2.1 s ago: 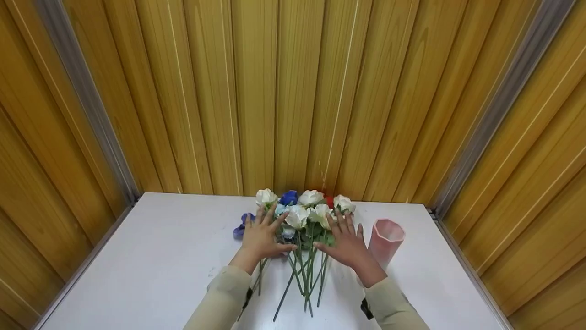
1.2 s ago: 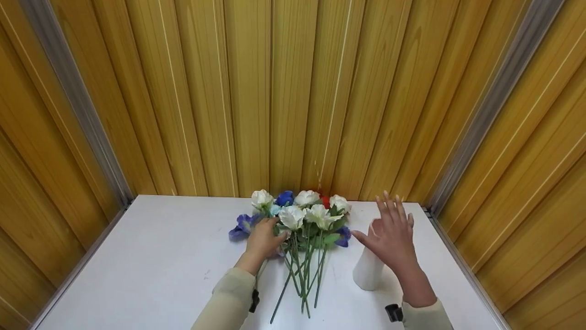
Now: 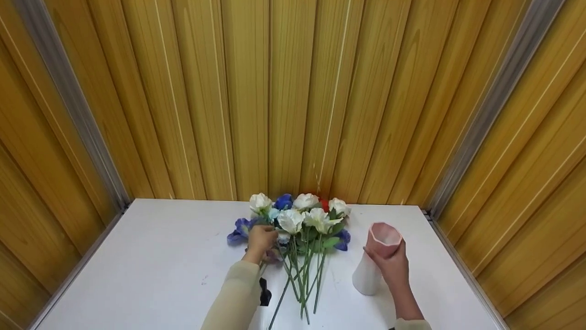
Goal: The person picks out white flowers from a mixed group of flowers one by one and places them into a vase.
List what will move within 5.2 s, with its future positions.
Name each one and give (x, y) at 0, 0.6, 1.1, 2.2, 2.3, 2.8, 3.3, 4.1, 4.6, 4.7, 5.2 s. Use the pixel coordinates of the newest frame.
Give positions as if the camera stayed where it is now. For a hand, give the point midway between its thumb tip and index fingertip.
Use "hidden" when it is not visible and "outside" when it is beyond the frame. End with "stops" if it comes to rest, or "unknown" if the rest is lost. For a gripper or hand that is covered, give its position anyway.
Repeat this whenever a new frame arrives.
white rose with leafy stem: (260, 204) (260, 203) (259, 204) (258, 206) (257, 206) (255, 207) (256, 205) (264, 186) (269, 163) (271, 157) (287, 136)
left hand: (280, 234) (286, 234) (275, 237) (275, 243) (276, 242) (276, 241) (277, 239) (277, 227) (279, 207) (280, 203) (293, 186)

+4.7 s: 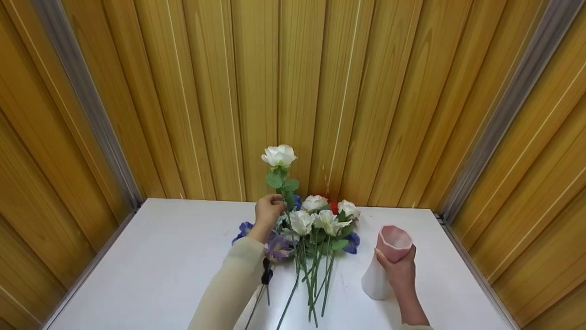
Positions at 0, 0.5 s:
white rose with leafy stem: (279, 158) (296, 137)
left hand: (288, 204) (302, 187)

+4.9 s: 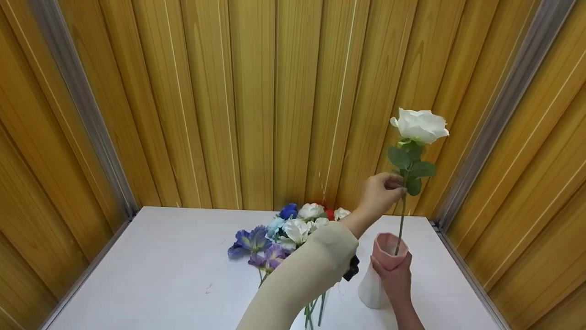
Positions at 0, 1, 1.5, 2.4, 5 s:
white rose with leafy stem: (418, 128) (432, 150) (431, 167) (428, 191) (435, 217)
left hand: (410, 190) (416, 206) (414, 220) (408, 238) (403, 248)

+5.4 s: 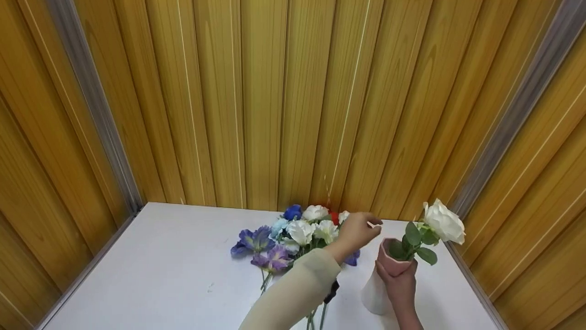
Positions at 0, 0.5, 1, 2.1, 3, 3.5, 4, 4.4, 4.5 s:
left hand: (386, 230) (340, 230) (318, 244) (308, 263) stops

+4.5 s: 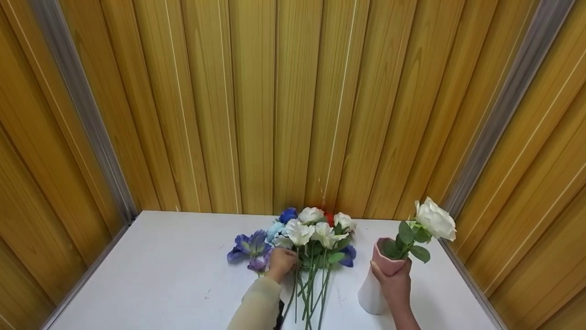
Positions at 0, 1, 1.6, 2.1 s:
white iris with thin stem: (298, 234) (295, 223) (296, 211) hidden
left hand: (302, 264) (298, 256) (300, 239) unknown

